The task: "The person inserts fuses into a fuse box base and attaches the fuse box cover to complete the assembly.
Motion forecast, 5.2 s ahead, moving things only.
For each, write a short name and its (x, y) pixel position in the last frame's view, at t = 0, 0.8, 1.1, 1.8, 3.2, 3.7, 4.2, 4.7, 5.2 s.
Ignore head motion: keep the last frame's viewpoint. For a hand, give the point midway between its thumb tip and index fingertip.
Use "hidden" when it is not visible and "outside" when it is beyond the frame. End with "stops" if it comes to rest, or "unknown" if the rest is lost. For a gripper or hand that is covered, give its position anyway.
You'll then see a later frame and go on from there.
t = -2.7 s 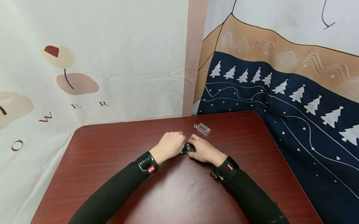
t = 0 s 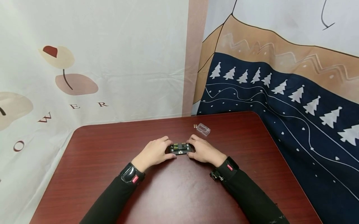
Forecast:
small orange blade fuse: (195, 126) (195, 126) (195, 126) (195, 126) hidden hidden (194, 128) (193, 129) (193, 136)
right hand: (188, 150) (187, 150) (188, 150) (197, 125) (199, 126) (196, 126) (196, 127) (194, 130) (194, 136)

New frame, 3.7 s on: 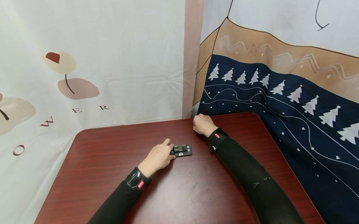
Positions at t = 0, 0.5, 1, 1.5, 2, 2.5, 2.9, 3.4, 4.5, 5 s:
small orange blade fuse: hidden (194, 130) (192, 131) (193, 137) (190, 138) (186, 146) (185, 148) stops
right hand: (196, 128) (196, 129) (194, 132) (193, 137) (191, 140) (188, 148) (186, 149) stops

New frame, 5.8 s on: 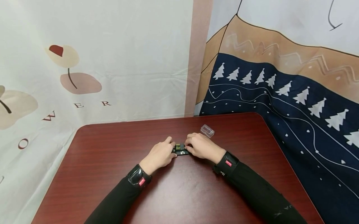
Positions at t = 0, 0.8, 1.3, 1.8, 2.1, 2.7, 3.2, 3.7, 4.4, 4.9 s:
clear plastic fuse box cover: (208, 131) (208, 131) (208, 131) (205, 129) (206, 130) (206, 130) (206, 128) (201, 129) (188, 139) (182, 143)
right hand: (186, 149) (187, 148) (191, 143) (203, 128) (209, 128) (210, 132) (210, 131) (205, 130) (191, 140) (186, 144)

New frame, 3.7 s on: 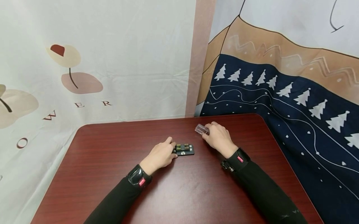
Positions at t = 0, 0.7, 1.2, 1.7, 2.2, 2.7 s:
clear plastic fuse box cover: (202, 129) (189, 140) (183, 144) (183, 145) stops
right hand: (205, 131) (192, 141) (187, 145) stops

